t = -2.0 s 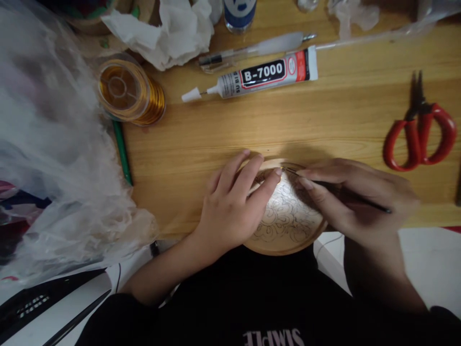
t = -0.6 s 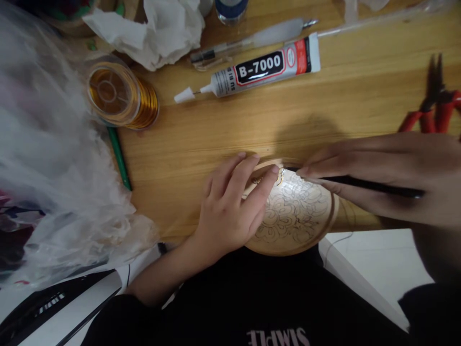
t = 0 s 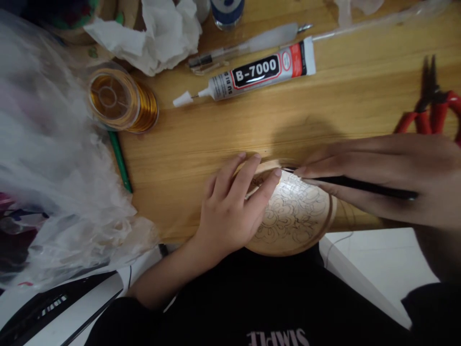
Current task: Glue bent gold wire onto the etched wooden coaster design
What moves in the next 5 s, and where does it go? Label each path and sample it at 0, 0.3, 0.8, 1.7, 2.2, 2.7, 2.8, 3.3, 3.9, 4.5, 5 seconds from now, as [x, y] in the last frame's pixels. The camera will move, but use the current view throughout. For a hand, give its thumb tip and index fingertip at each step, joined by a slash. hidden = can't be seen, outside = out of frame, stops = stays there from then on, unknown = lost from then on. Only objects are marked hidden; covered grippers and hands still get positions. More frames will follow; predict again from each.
black tweezers: [353, 184] [390, 202] [333, 202] [331, 203] [324, 204] [320, 204] [322, 203] [329, 202] [317, 205] stops
right hand: [319, 189]/[299, 186] [318, 189]/[326, 177] [292, 186]/[301, 176] [295, 184]/[301, 169] [289, 185]/[293, 170] [290, 186]/[286, 179] [289, 186]/[287, 182] [291, 184]/[299, 175] [285, 181]/[288, 173] [287, 189]/[288, 194] [287, 194]/[291, 195]

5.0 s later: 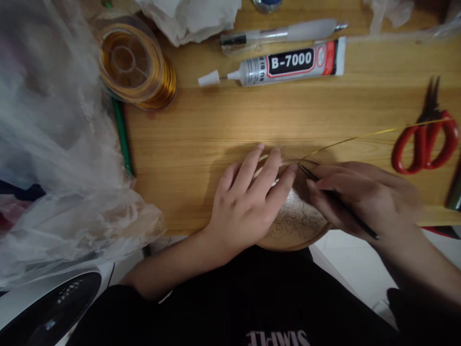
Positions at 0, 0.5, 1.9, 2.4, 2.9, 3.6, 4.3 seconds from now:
black tweezers: [338, 201] [411, 205] [336, 193] hidden [381, 194] [377, 187] [368, 183]
right hand: [303, 190]/[310, 191] [347, 190]/[361, 181] [330, 177]/[320, 176] [414, 222]/[382, 187] [357, 188]/[309, 183] [346, 191]/[314, 185] [333, 184]/[307, 178]

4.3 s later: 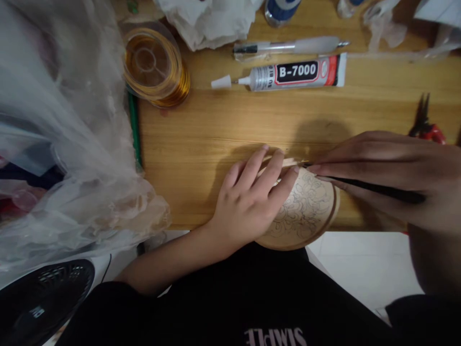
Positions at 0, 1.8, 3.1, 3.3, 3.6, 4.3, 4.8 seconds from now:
black tweezers: [364, 184] [349, 197] [344, 200] [343, 199] [344, 199] [355, 236] [345, 224]
bent gold wire: [300, 164] [299, 167] [303, 165] [303, 166] [305, 168] [298, 173] [285, 170]
left hand: [278, 188]/[294, 170] [280, 187]/[294, 169] [279, 189]/[294, 170] [279, 189]/[295, 169] [280, 191]/[295, 169] [271, 195]/[287, 175] [265, 195]/[274, 171]
right hand: [332, 185]/[309, 178] [316, 189]/[307, 177] [310, 188]/[311, 173] [311, 184]/[311, 173] [313, 181]/[311, 174] [338, 220]/[351, 205] [326, 208]/[337, 193]

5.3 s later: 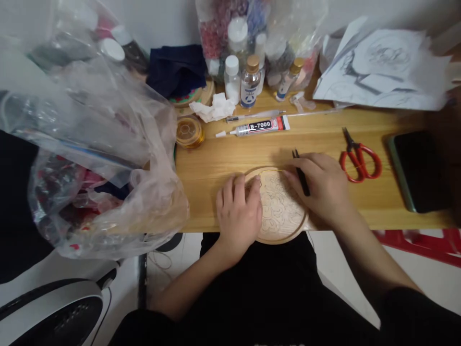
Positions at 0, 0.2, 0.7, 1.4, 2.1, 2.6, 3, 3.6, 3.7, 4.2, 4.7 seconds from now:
black tweezers: [301, 174] [302, 177] [357, 182] [290, 176] [286, 178] [286, 178] [286, 179] [285, 178] stops
bent gold wire: [262, 175] [263, 174] [262, 175] [261, 176] [259, 179] [257, 179] [253, 179] [253, 178] [254, 178] [258, 178] [258, 179]
left hand: [254, 195]/[258, 178] [254, 195]/[257, 178] [254, 195]/[257, 179] [254, 196]/[258, 177] [253, 197]/[256, 177] [245, 190]/[251, 179] [235, 176]/[233, 180] [240, 179]/[235, 182] [242, 183]/[240, 184] [250, 191]/[253, 178] [249, 191]/[254, 177]
right hand: [286, 172]/[287, 166] [287, 173]/[285, 167] [332, 177]/[331, 174] [283, 172]/[280, 167] [287, 166]/[279, 174] [283, 164]/[279, 177] [285, 166]/[280, 176] [287, 165]/[277, 170] [286, 165]/[278, 170] [284, 163]/[278, 170] [281, 164]/[280, 174]

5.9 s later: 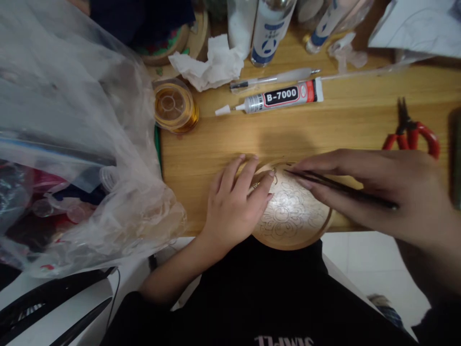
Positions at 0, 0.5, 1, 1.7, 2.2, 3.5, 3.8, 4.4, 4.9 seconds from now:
black tweezers: [342, 187] [317, 178] [316, 175] [313, 181] [306, 192] [310, 191] [309, 191] [309, 191] [315, 188]
right hand: [305, 187]/[297, 170] [293, 182]/[281, 174] [288, 182]/[282, 173] [286, 179]/[279, 171] [283, 182]/[278, 173] [287, 183]/[285, 173] [286, 183]/[285, 173] [286, 183]/[283, 173] [289, 182]/[290, 169]

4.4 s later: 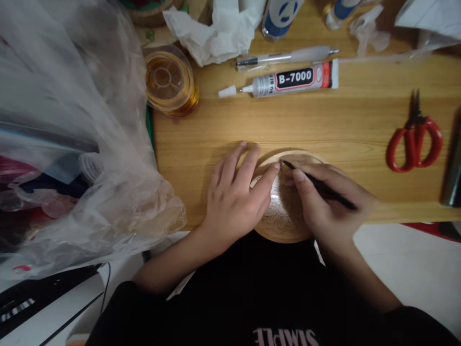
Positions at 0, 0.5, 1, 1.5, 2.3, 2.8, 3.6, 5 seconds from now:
black tweezers: [320, 185] [326, 183] [373, 176] [339, 207] [351, 191] [354, 190] [351, 188] [367, 228]
round etched wooden coaster: [290, 196] [290, 196] [290, 196] [289, 199] [302, 191] stops
bent gold wire: [280, 166] [281, 167] [282, 169] [283, 172] [283, 178] [281, 178] [277, 174] [287, 189]
left hand: [266, 183]/[276, 165] [266, 182]/[276, 166] [263, 184]/[278, 167] [265, 185]/[279, 167] [283, 194]/[275, 176] [275, 193]/[275, 174] [262, 185]/[269, 171] [292, 201]/[295, 182]
right hand: [294, 176]/[293, 166] [297, 175]/[300, 162] [335, 163]/[337, 158] [319, 198]/[317, 188] [327, 185]/[325, 186] [321, 182]/[323, 181] [321, 186]/[320, 179] [365, 208]/[340, 205]

